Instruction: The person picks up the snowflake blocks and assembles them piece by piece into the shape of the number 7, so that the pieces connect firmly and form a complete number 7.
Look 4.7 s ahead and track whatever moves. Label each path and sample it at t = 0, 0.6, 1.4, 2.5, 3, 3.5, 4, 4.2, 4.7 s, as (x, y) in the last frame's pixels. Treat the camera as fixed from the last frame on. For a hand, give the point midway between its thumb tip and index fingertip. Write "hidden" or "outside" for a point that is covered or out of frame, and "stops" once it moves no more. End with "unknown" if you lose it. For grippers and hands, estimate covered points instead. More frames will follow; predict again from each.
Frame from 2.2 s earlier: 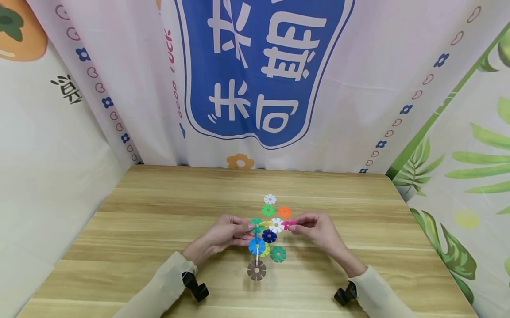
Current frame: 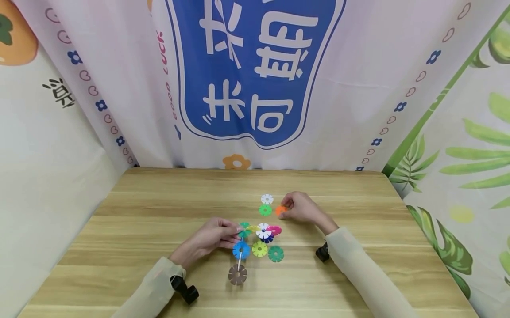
multicolored snowflake block chain: (245, 230) (243, 228) (240, 223) (243, 227) (243, 223) (243, 223) (238, 208) (243, 197) (239, 188)
pink snowflake block: (274, 231) (273, 228) (270, 222) (272, 226) (274, 228) (272, 229) (267, 219) (267, 212) (261, 211)
orange snowflake block: (280, 210) (282, 214) (287, 221) (284, 227) (283, 229) (281, 231) (276, 223) (276, 218) (266, 218)
left hand: (236, 232) (234, 229) (231, 225) (234, 230) (235, 226) (233, 225) (222, 207) (221, 204) (245, 212)
right hand: (273, 212) (278, 212) (283, 220) (279, 225) (278, 229) (277, 230) (271, 224) (272, 219) (262, 218)

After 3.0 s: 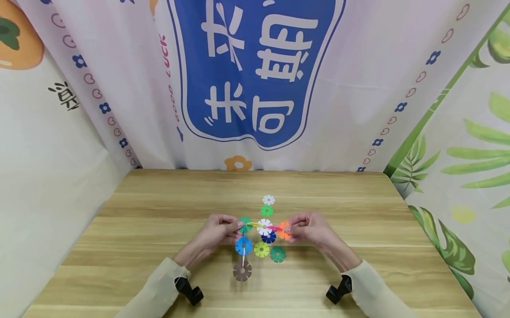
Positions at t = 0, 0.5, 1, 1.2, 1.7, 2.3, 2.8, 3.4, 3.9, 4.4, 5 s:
multicolored snowflake block chain: (245, 223) (245, 224) (240, 208) (244, 198) (241, 189) stops
pink snowflake block: (276, 228) (273, 229) (269, 219) (269, 212) (262, 211) (250, 216) (247, 214) (247, 214) (245, 209) (248, 208) (251, 206)
orange snowflake block: (284, 230) (282, 232) (278, 224) (278, 218) (268, 218) (254, 224) (249, 224) (249, 223) (250, 219) (252, 217) (256, 216)
white snowflake block: (269, 200) (269, 200) (269, 200) (269, 200) (269, 200) (269, 200) (268, 199) (270, 197) (271, 200) (270, 221) (267, 228)
left hand: (237, 226) (235, 225) (224, 207) (223, 204) (247, 212) (239, 211) (237, 211) (237, 210) (235, 208) (237, 206) (240, 205)
right hand: (280, 229) (278, 230) (273, 224) (273, 219) (263, 218) (256, 220) (265, 196) (266, 199) (267, 200) (268, 224) (264, 230)

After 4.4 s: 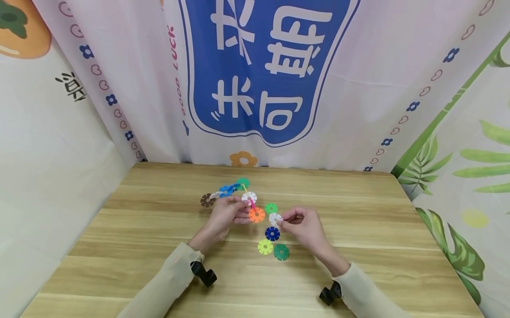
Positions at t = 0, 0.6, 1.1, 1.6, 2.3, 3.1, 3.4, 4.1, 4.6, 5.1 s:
white snowflake block: (276, 219) (273, 226) (271, 224) (271, 222) (274, 221) (272, 220) (270, 222) (268, 219) (267, 216) (266, 215)
teal green snowflake block: (281, 252) (281, 252) (281, 252) (281, 252) (281, 252) (281, 252) (281, 252) (282, 251) (280, 240) (278, 226)
right hand: (273, 222) (269, 228) (268, 229) (268, 230) (268, 224) (264, 225) (264, 229) (275, 254) (275, 239) (273, 224)

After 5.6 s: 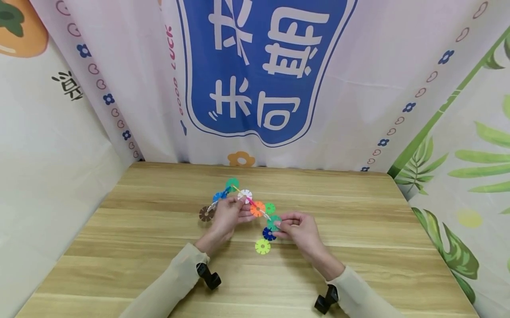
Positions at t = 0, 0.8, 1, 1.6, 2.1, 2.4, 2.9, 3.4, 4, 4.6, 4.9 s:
multicolored snowflake block chain: (233, 185) (232, 185) (233, 185) (239, 173) (237, 170) stops
pink snowflake block: (251, 202) (253, 201) (253, 203) (254, 196) (248, 192) (247, 194) (247, 195) (247, 195) (246, 191) stops
orange snowflake block: (257, 208) (259, 208) (260, 210) (259, 204) (251, 201) (251, 203) (251, 204) (251, 203) (250, 199) stops
white snowflake block: (265, 215) (267, 216) (267, 218) (263, 212) (255, 210) (255, 212) (255, 212) (255, 212) (256, 208) stops
teal green snowflake block: (273, 223) (272, 223) (272, 224) (267, 221) (259, 219) (258, 221) (258, 220) (259, 221) (260, 215) (264, 214) (264, 214)
dark blue snowflake block: (269, 234) (269, 234) (269, 234) (269, 234) (269, 234) (270, 232) (271, 232) (273, 233) (274, 223) stops
right hand: (270, 222) (269, 222) (268, 224) (263, 220) (266, 221) (264, 232) (266, 234) (269, 231) (269, 225) stops

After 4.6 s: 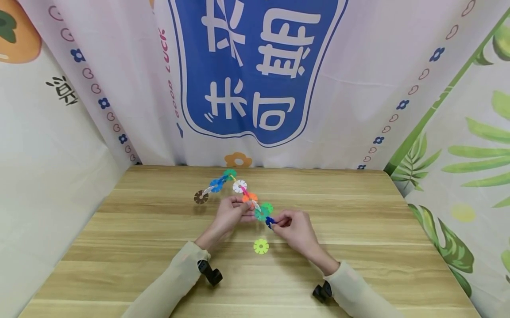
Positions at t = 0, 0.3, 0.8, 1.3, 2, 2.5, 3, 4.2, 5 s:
multicolored snowflake block chain: (230, 175) (231, 173) (232, 181) (223, 177) (225, 183) (222, 185) (218, 177) (215, 176) (210, 175)
pink snowflake block: (245, 192) (245, 191) (246, 198) (240, 192) (244, 195) (243, 196) (235, 192) (232, 192) (229, 189)
orange snowflake block: (249, 199) (250, 199) (252, 205) (247, 198) (250, 200) (250, 200) (241, 197) (239, 197) (236, 194)
white snowflake block: (257, 206) (256, 206) (257, 211) (254, 204) (258, 203) (259, 203) (249, 205) (246, 203) (244, 200)
teal green snowflake block: (261, 214) (261, 214) (261, 219) (262, 210) (265, 209) (265, 207) (255, 211) (253, 208) (250, 205)
dark blue snowflake block: (270, 222) (269, 221) (267, 223) (270, 217) (273, 212) (274, 209) (262, 217) (260, 214) (258, 211)
lime yellow snowflake block: (261, 246) (261, 246) (261, 246) (261, 246) (261, 246) (261, 246) (261, 247) (266, 246) (270, 219)
left hand: (244, 204) (244, 204) (244, 210) (242, 204) (244, 203) (244, 204) (236, 201) (232, 200) (229, 198)
right hand: (266, 226) (264, 226) (260, 228) (263, 223) (268, 217) (269, 215) (257, 237) (262, 243) (265, 218)

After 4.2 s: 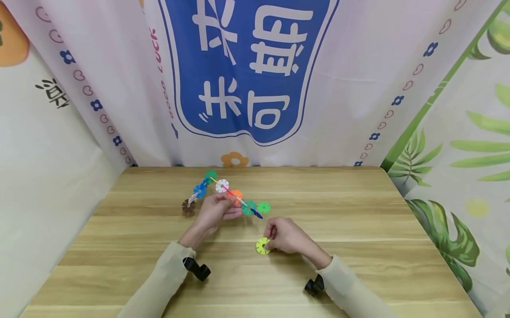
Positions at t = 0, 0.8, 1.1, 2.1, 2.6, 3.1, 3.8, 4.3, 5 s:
multicolored snowflake block chain: (210, 177) (206, 175) (206, 177) (207, 179) (207, 180) (206, 181) (212, 167) (219, 167) (218, 168)
lime yellow snowflake block: (263, 246) (267, 218) (267, 218) (267, 220) (265, 221) (265, 221) (261, 220) (257, 222) (253, 225)
left hand: (228, 200) (225, 198) (226, 198) (229, 202) (229, 202) (229, 203) (232, 199) (244, 214) (240, 217)
right hand: (260, 243) (262, 218) (262, 218) (262, 221) (261, 221) (261, 221) (257, 221) (254, 222) (257, 206)

